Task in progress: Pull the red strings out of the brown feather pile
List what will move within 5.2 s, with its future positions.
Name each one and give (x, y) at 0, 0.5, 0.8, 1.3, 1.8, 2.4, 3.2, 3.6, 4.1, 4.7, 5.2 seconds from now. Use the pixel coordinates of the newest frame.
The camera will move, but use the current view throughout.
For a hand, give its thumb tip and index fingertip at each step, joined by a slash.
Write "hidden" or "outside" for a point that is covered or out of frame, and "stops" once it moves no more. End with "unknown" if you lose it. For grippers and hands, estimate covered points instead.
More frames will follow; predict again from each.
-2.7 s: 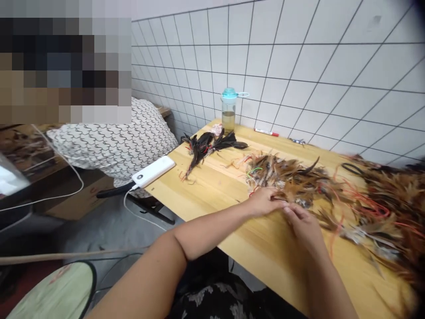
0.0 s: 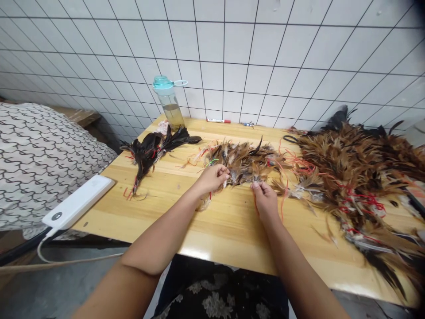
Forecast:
small bunch of brown feathers: (256, 175) (248, 179) (246, 179) (253, 177) (249, 177) (246, 178) (245, 179) (245, 179) (242, 175) (240, 170) (240, 170)
left hand: (230, 177)/(228, 175) (242, 179)/(237, 175) (241, 182)/(240, 178) (229, 173)/(229, 175) (232, 177)/(229, 179) (243, 185)/(235, 186) (243, 188)/(236, 188) (242, 190)/(237, 188) (242, 185)/(239, 182) (239, 179)/(233, 179) (239, 180)/(233, 179)
right hand: (254, 183)/(252, 189) (248, 186)/(246, 190) (245, 187)/(244, 192) (251, 184)/(249, 188) (249, 185)/(246, 190) (248, 186)/(246, 191) (245, 187)/(246, 193) (245, 187)/(245, 194) (241, 185)/(243, 191) (239, 180)/(241, 188) (239, 181)/(238, 187)

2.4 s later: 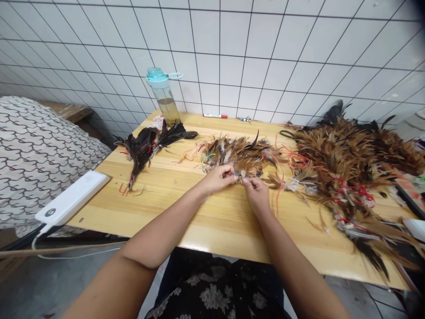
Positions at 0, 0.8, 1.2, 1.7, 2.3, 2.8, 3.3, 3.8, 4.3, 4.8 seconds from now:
small bunch of brown feathers: (243, 172) (242, 173) (242, 173) (239, 169) (236, 164) (237, 164) (240, 166) (245, 164) (244, 164) (239, 166)
left hand: (240, 179)/(232, 180) (240, 182)/(232, 182) (239, 183)/(234, 182) (238, 178)/(236, 176) (236, 172)/(229, 173) (235, 174)/(230, 173) (231, 168)/(230, 168) (226, 180)/(227, 182) (235, 169)/(231, 168) (236, 172)/(233, 169)
right hand: (244, 179)/(243, 185) (242, 181)/(243, 187) (242, 181)/(242, 188) (238, 179)/(239, 185) (235, 174)/(238, 182) (235, 175)/(234, 181) (239, 173)/(237, 179) (244, 171)/(241, 176) (243, 172)/(240, 176) (235, 175)/(235, 181)

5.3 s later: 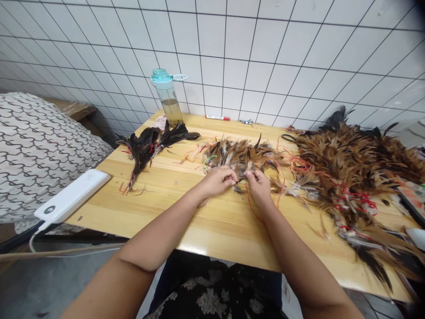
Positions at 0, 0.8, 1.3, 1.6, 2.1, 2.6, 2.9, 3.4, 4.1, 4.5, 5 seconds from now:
small bunch of brown feathers: (250, 166) (243, 168) (241, 168) (241, 169) (242, 169) (240, 171) (239, 170) stops
left hand: (234, 182)/(236, 183) (235, 170)/(234, 169) (237, 177)/(236, 175) (237, 172)/(235, 170) (240, 175)/(236, 174) (240, 178)/(235, 172) (240, 180)/(234, 177) (240, 181)/(235, 179) (240, 181)/(235, 179) (237, 174)/(234, 173) (239, 178)/(238, 173)
right hand: (247, 172)/(243, 175) (241, 175)/(240, 181) (240, 177)/(241, 184) (240, 177)/(240, 183) (239, 177)/(239, 182) (237, 178)/(239, 185) (236, 180)/(236, 186) stops

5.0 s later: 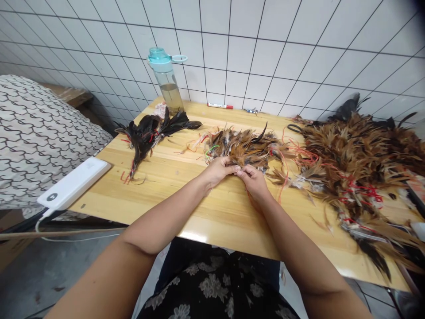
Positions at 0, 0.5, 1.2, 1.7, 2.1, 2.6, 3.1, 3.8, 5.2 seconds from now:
small bunch of brown feathers: (240, 161) (251, 157) (250, 157) (252, 156) (245, 160) (243, 161) (243, 162) (252, 156) (244, 159)
left hand: (243, 169)/(241, 164) (234, 159)/(235, 155) (235, 167)/(235, 169) (241, 162)/(234, 163) (243, 168)/(237, 166) (240, 169)/(236, 167) (243, 169)/(236, 165) (240, 171)/(238, 171) (241, 166)/(237, 166)
right hand: (237, 172)/(238, 176) (249, 164)/(248, 170) (249, 164)/(247, 170) (251, 163)/(249, 169) (243, 168)/(246, 177) (240, 169)/(245, 178) (240, 170)/(244, 178) (252, 164)/(249, 169) (242, 168)/(246, 176)

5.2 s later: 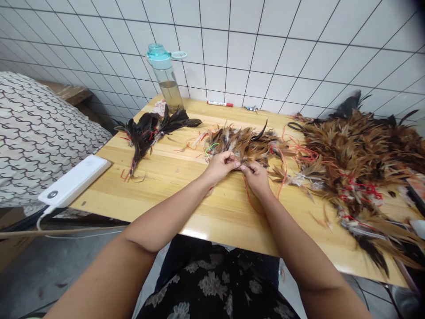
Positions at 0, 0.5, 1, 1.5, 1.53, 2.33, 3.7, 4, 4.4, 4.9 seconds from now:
short red string: hidden hidden hidden hidden hidden hidden (223, 159) (216, 158) (230, 166) (233, 171)
left hand: (241, 164)/(237, 163) (241, 165)/(238, 165) (241, 168)/(239, 166) (242, 167)/(238, 169) (242, 167)/(238, 169) (242, 165)/(238, 162) (215, 157)/(214, 158) (213, 153)/(214, 153) (226, 167)/(229, 167) (231, 172)/(229, 176)

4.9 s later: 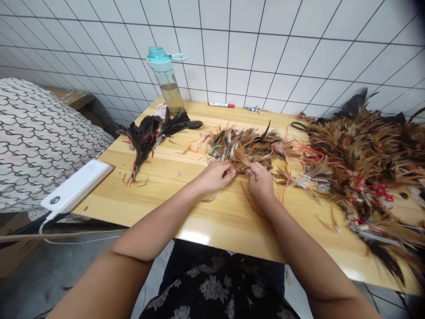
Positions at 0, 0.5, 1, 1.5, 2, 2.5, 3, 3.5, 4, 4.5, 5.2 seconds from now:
small bunch of brown feathers: (242, 165) (244, 169) (226, 172) (242, 166) (239, 169) (229, 167) (244, 157) (243, 158) (244, 157) (243, 158) (242, 162)
left hand: (234, 175)/(232, 178) (241, 176)/(240, 179) (234, 175)/(233, 174) (242, 179)/(242, 183) (236, 173)/(234, 176) (233, 174)/(234, 174) (237, 171)/(237, 174) (236, 173)/(236, 177) (237, 173)/(236, 178) (235, 173)/(233, 176) (239, 169)/(234, 170)
right hand: (248, 171)/(244, 176) (242, 176)/(242, 179) (238, 176)/(240, 186) unknown

